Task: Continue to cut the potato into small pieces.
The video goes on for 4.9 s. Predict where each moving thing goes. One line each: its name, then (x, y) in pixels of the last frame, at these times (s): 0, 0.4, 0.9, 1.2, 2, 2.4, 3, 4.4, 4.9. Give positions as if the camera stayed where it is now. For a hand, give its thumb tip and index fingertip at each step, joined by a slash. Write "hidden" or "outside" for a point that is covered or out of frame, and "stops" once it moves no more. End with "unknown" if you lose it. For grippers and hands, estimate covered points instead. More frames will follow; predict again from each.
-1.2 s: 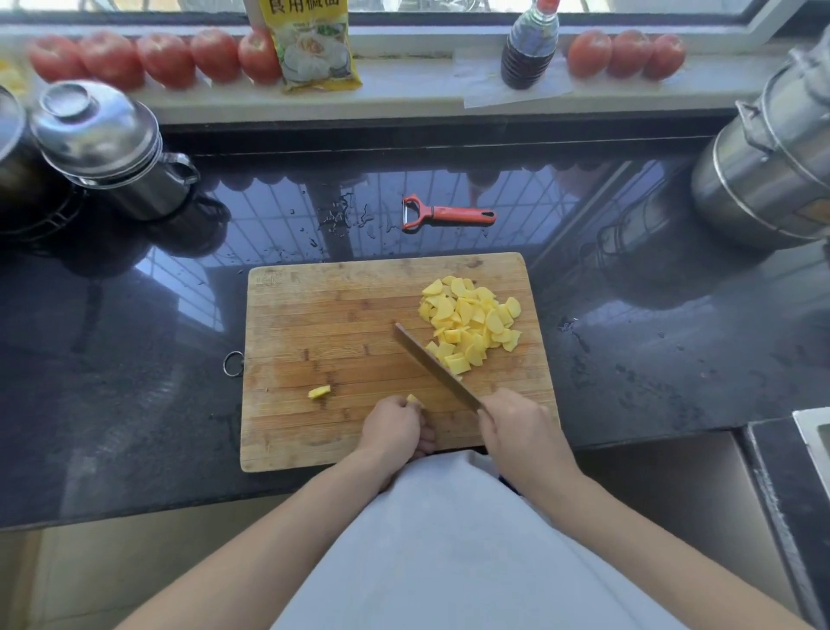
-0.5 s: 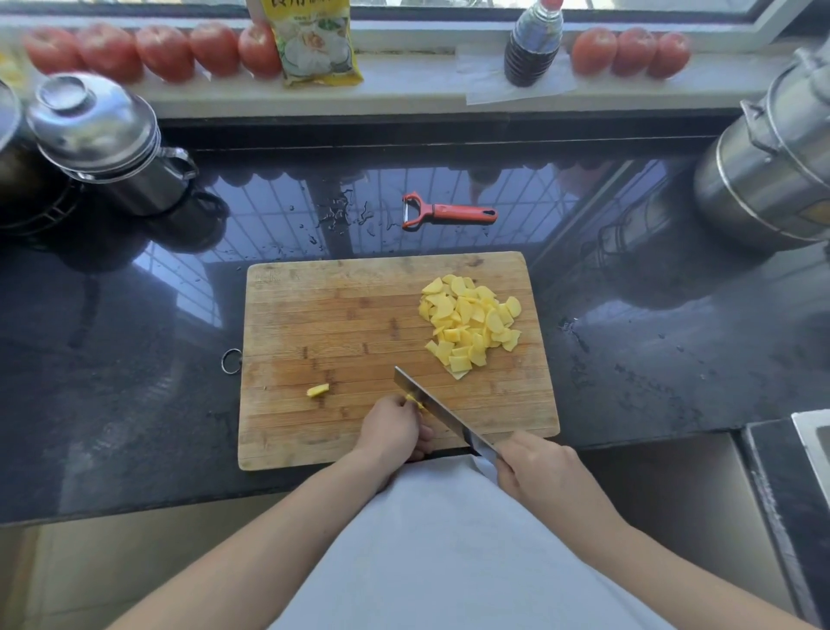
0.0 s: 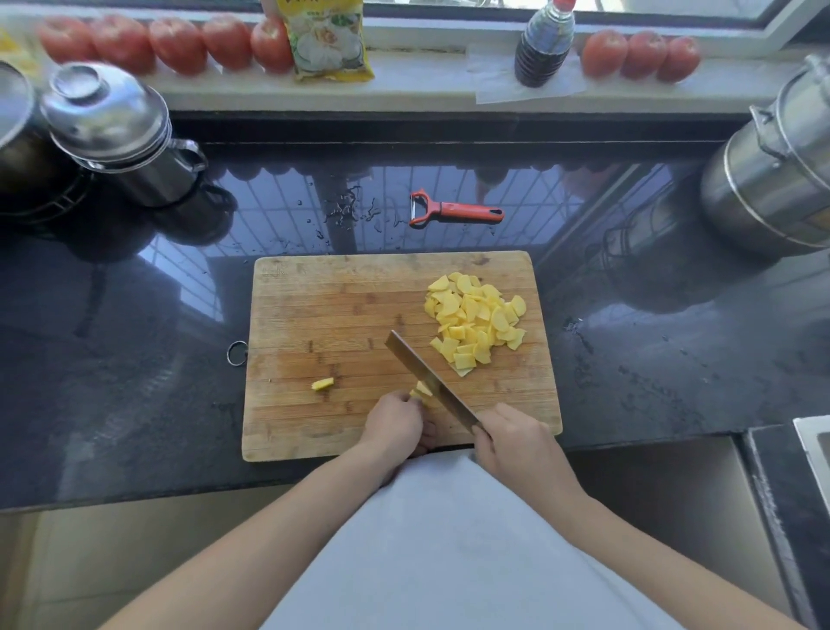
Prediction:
steel cleaver with wooden handle: (438, 386) (440, 405) (434, 403) (419, 370) (420, 363) (460, 343) (465, 331) (405, 374) (459, 323)
small yellow potato chunk: (416, 394) (412, 395) (412, 395) (414, 397) (413, 399) (413, 399) (465, 362) hidden hidden
narrow yellow potato piece: (323, 383) (323, 383) (323, 383) (323, 383) (323, 383) (346, 379) (386, 385) (391, 384) hidden
left hand: (413, 401)/(429, 415) (410, 402)/(428, 412) (418, 396)/(430, 413) (415, 405)/(430, 416) (305, 398)/(308, 387) (345, 379)/(347, 355) (384, 381)/(378, 378) (345, 386)/(352, 389) (332, 374)/(347, 375)
right hand: (484, 427)/(488, 441) (494, 444)/(500, 462) (488, 458)/(494, 460) (460, 404)/(466, 419) (458, 392)/(460, 411) (493, 377)/(501, 401) (498, 364)/(502, 382) (448, 403)/(457, 419) (491, 353)/(489, 368)

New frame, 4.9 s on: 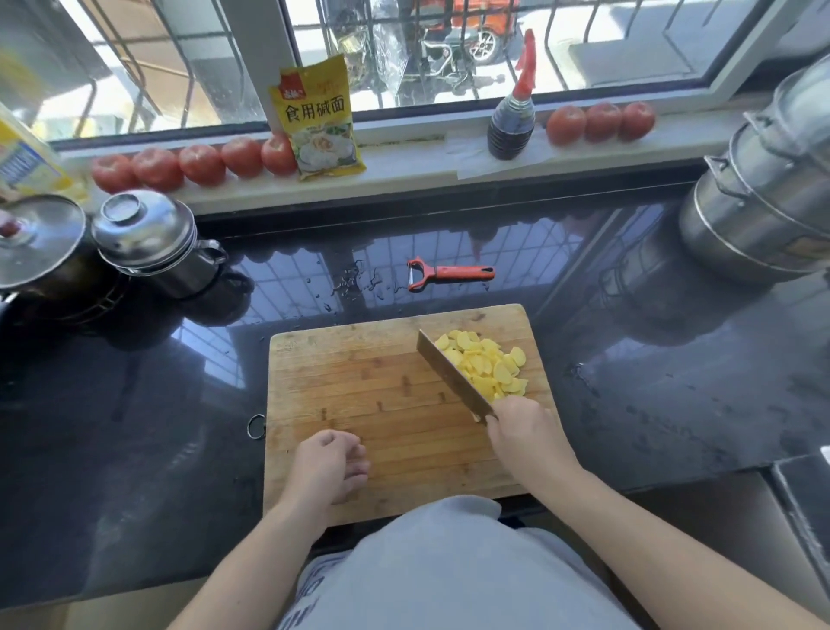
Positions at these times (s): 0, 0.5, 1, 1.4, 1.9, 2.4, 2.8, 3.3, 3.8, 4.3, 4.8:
steel cleaver with wooden handle: (459, 381) (489, 425) (493, 432) (493, 434) (492, 442) (400, 393) (397, 393) (327, 405) (446, 426) (375, 422) (337, 402)
left hand: (343, 441)/(358, 441) (461, 425)/(471, 411) (467, 400)/(488, 378) (467, 400)/(491, 383) (424, 392)/(460, 377) (262, 461)/(291, 438) (257, 483)/(293, 457) (299, 441)/(318, 446) (421, 389)/(454, 378) (249, 442)/(276, 410) (247, 483)/(266, 454)
right hand: (492, 408)/(493, 422) (543, 428)/(522, 430) (551, 439)/(529, 439) (541, 436)/(524, 443) (568, 472)/(542, 468) (422, 436)/(415, 447) (408, 442)/(402, 436) (301, 461)/(318, 467) (474, 523)/(453, 459) (410, 534)/(396, 471) (330, 462)/(336, 434)

